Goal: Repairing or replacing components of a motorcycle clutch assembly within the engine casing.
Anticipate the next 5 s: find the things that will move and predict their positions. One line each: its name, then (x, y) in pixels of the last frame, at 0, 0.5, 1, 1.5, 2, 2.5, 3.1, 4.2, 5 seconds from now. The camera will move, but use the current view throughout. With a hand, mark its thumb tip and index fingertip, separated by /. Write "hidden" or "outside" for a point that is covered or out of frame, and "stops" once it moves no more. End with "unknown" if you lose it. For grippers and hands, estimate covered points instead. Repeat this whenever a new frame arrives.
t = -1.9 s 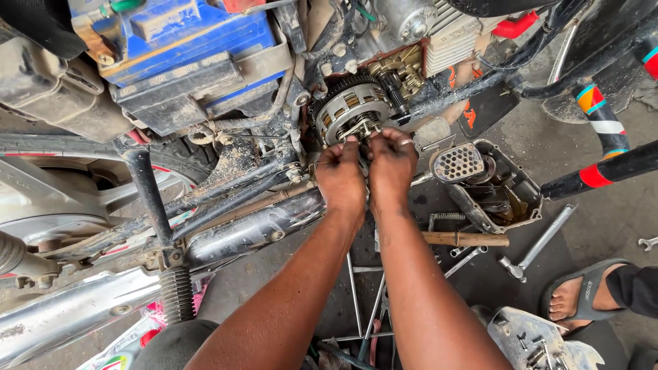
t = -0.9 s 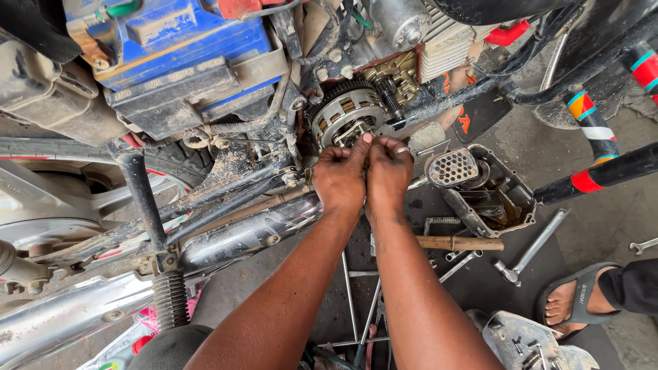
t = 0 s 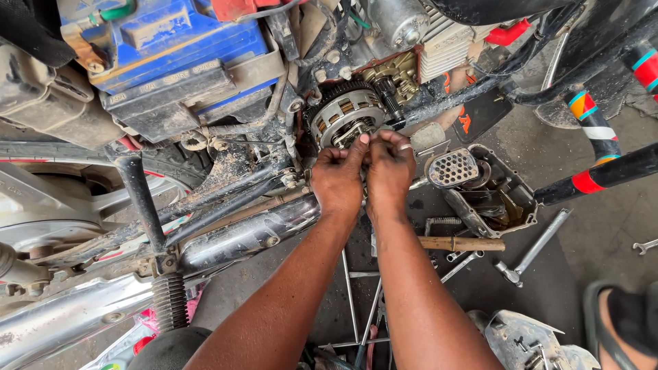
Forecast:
right hand: (378, 135)/(379, 131) (376, 136)/(369, 144) (372, 141)/(369, 143) (360, 157)/(362, 167) (358, 152)/(360, 154) (359, 154)/(359, 156) (359, 151)/(360, 155) (357, 153)/(359, 156) (361, 155)/(355, 165)

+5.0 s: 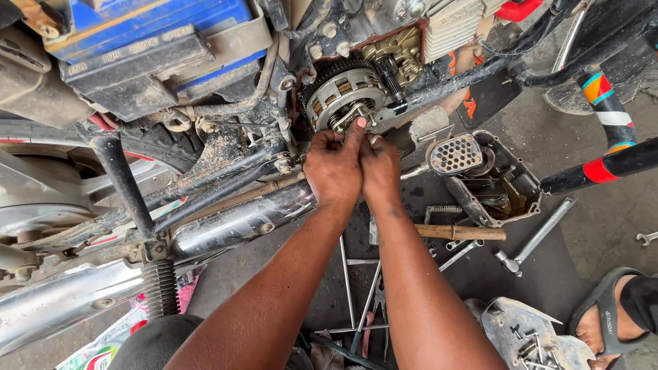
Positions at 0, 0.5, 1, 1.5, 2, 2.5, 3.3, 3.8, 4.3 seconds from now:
left hand: (364, 122)/(346, 147) (362, 123)/(346, 147) (359, 127)/(348, 146) (336, 133)/(352, 141) (340, 128)/(344, 140) (332, 129)/(348, 145) stops
right hand: (362, 138)/(355, 148) (368, 136)/(375, 125) (370, 123)/(381, 109) (369, 123)/(378, 112) (370, 124)/(378, 113) (366, 129)/(371, 121) stops

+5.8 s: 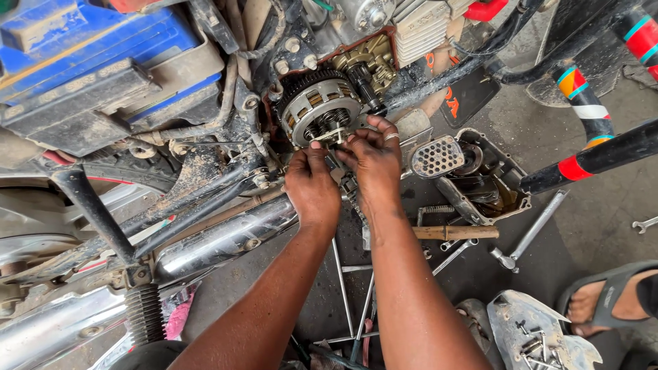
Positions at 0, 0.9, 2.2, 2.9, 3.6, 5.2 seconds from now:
square metal clutch lifter plate: (333, 135) (330, 139) (323, 146) (364, 162) (495, 183) hidden
left hand: (313, 142)/(328, 158) (322, 144)/(322, 153) (320, 151)/(311, 150) (349, 153)/(338, 165) (458, 319)/(436, 285) (406, 303)/(399, 259)
right hand: (350, 136)/(366, 119) (350, 139)/(354, 138) (350, 148)/(354, 118) (382, 164)/(391, 139) (507, 184)/(521, 176) unknown

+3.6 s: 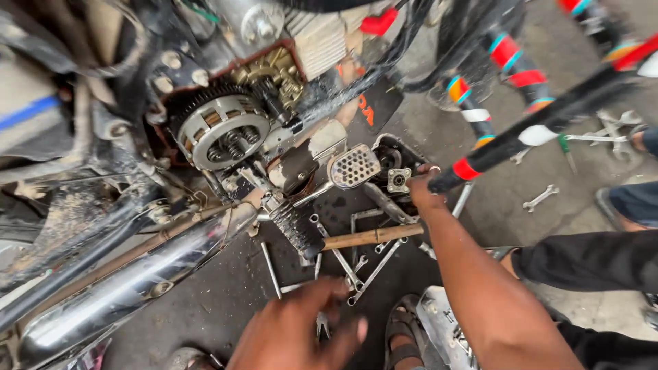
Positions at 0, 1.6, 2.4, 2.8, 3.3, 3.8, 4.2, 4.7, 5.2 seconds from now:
grey cloth rag: hidden hidden (352, 278) (308, 265) (308, 260) outside outside stops
clutch coil spring: (250, 135) hidden hidden hidden hidden hidden hidden hidden (269, 113)
left hand: (358, 327)/(340, 296) (297, 328)/(291, 283) outside outside/(255, 359) outside unknown

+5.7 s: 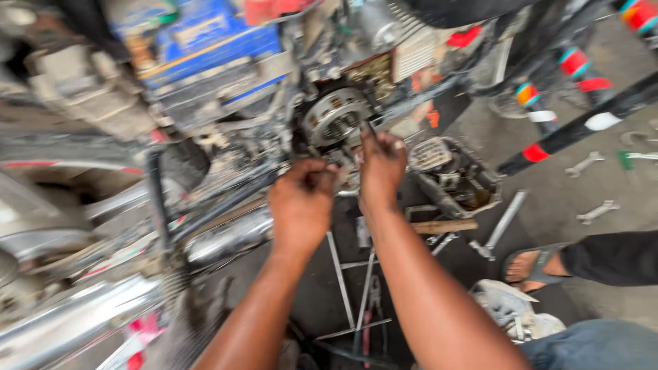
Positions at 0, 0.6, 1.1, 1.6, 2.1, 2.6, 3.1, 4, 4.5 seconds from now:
clutch coil spring: (360, 139) (462, 187) hidden hidden hidden hidden hidden hidden hidden
clutch coil spring: hidden (345, 125) (345, 125) (347, 127) (359, 140) hidden hidden hidden hidden
left hand: (329, 171)/(327, 171) (345, 170)/(342, 173) (332, 174)/(330, 175) (318, 165)/(317, 169) (320, 166)/(319, 172) (332, 173)/(330, 176) (327, 178)/(325, 178) (317, 173)/(317, 180) (320, 173)/(319, 179)
right hand: (367, 133)/(377, 136) (461, 186)/(471, 188) (474, 191)/(475, 193) (354, 132)/(355, 138) (367, 133)/(367, 142) (475, 188)/(485, 194) (483, 188)/(487, 195) (332, 147)/(345, 142) (431, 194)/(438, 192)

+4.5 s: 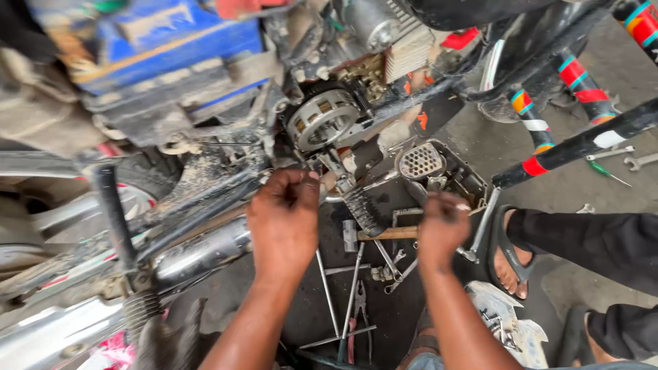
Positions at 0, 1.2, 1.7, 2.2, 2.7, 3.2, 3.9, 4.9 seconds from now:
wooden-handled hammer: (399, 232) (399, 232) (399, 232) (399, 232) (399, 232) (399, 232) (398, 232) (513, 321)
clutch coil spring: (318, 133) (318, 133) (319, 131) (396, 163) (444, 183) hidden hidden hidden
left hand: (311, 177)/(310, 183) (301, 173)/(301, 177) (305, 170)/(304, 174) (313, 174)/(313, 178) (316, 177)/(316, 179) (308, 177)/(306, 176) (322, 215)/(310, 200) (309, 195)/(303, 189)
right hand: (431, 196)/(439, 194) (335, 163)/(343, 156) (317, 131)/(325, 130) (443, 196)/(453, 192) (443, 182)/(451, 180) (445, 249)/(448, 254) (390, 248)/(387, 234) (465, 293)/(451, 262)

